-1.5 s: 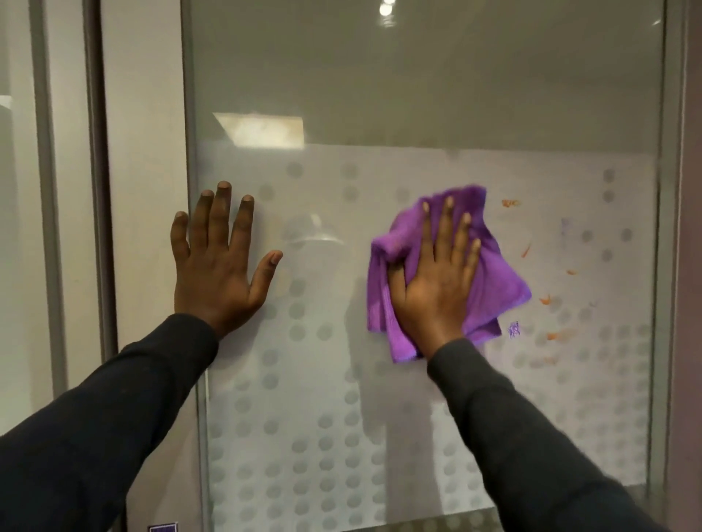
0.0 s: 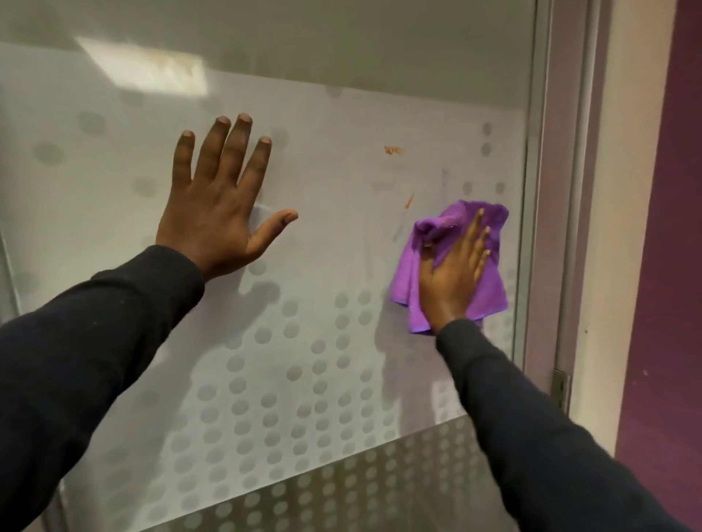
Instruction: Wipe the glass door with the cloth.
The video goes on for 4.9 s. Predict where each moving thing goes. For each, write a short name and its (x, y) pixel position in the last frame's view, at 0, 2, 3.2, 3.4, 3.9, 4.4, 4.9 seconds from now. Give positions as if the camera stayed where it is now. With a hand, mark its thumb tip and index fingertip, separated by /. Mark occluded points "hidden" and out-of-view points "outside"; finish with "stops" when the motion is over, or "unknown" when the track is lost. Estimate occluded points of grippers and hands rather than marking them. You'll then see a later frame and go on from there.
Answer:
purple cloth: (452, 265) (374, 413) (488, 209) (486, 237) (390, 192) (469, 181) (422, 291)
right hand: (426, 239)/(476, 220) (363, 374)/(427, 372) (464, 178)/(510, 171) (463, 204)/(514, 198) (336, 180)/(374, 125) (442, 148)/(490, 136) (374, 293)/(396, 238)

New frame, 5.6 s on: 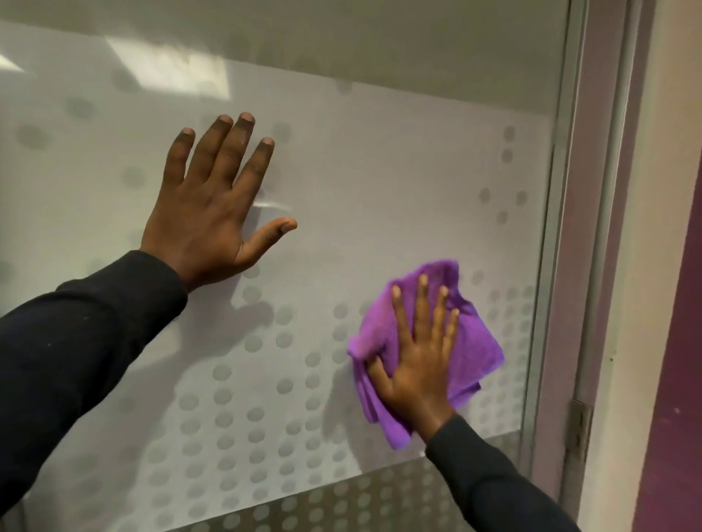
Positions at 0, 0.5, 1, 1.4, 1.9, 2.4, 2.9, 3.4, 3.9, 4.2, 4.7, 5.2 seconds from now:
purple cloth: (423, 349) (494, 241) (389, 375) (506, 378) (410, 312) (362, 152) (118, 182) (152, 229) (62, 326) (108, 484) (132, 232) (161, 461)
left hand: (290, 213)/(261, 134) (286, 206)/(263, 134) (285, 209)/(261, 134) (288, 210)/(264, 134) (286, 209)/(263, 135) (246, 199)/(227, 131) outside outside outside outside stops
right hand: (367, 346)/(403, 288) (457, 205)/(515, 196) (330, 379)/(370, 315) (476, 346)/(534, 338) (368, 271)/(433, 256) (287, 114)/(370, 75) outside/(46, 100) (105, 253)/(43, 202) outside (82, 512)/outside (44, 258)/(49, 173) (119, 519)/(51, 487)

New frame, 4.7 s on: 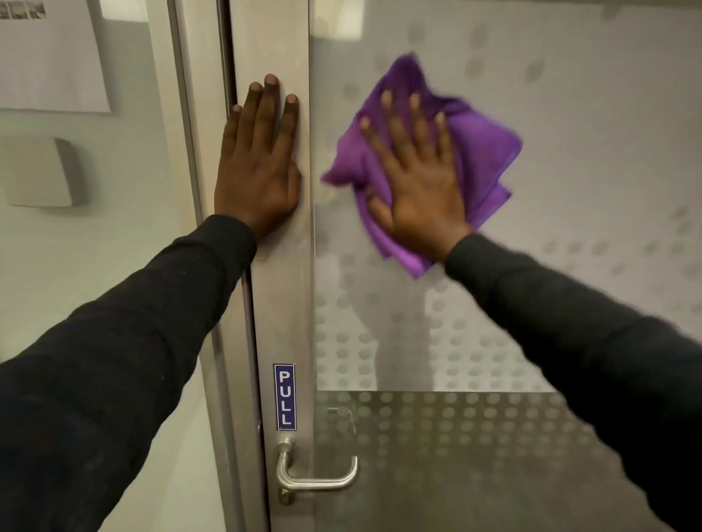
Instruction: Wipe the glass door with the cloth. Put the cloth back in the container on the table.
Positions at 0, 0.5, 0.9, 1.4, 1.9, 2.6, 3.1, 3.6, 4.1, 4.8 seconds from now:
purple cloth: (422, 165) (411, 338) (612, 263) (586, 347) (376, 343) outside outside outside hidden hidden
left hand: (292, 159)/(286, 92) (294, 158)/(286, 92) (357, 228)/(337, 169) (360, 238)/(340, 181) (358, 238)/(341, 184) (360, 431)/(355, 430) outside outside unknown
right hand: (365, 183)/(373, 118) (382, 369)/(351, 338) (546, 262)/(588, 208) (571, 304)/(608, 329) (334, 362)/(333, 315) (429, 502)/(411, 490) outside outside unknown

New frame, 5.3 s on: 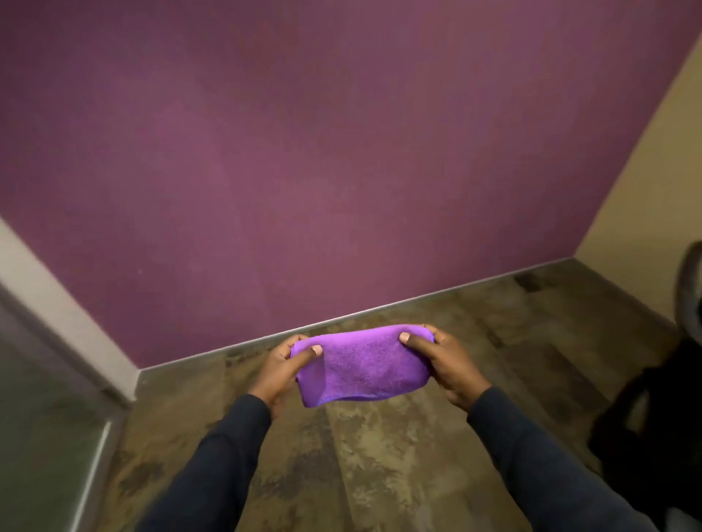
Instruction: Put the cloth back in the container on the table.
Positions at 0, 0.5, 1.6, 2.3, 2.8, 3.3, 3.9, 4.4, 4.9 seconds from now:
purple cloth: (362, 364) (589, 407) outside outside stops
left hand: (322, 352)/(317, 351) (584, 369)/(568, 371) outside outside outside outside outside outside outside
right hand: (398, 338)/(400, 339) (688, 400)/(676, 396) outside outside outside outside outside outside outside

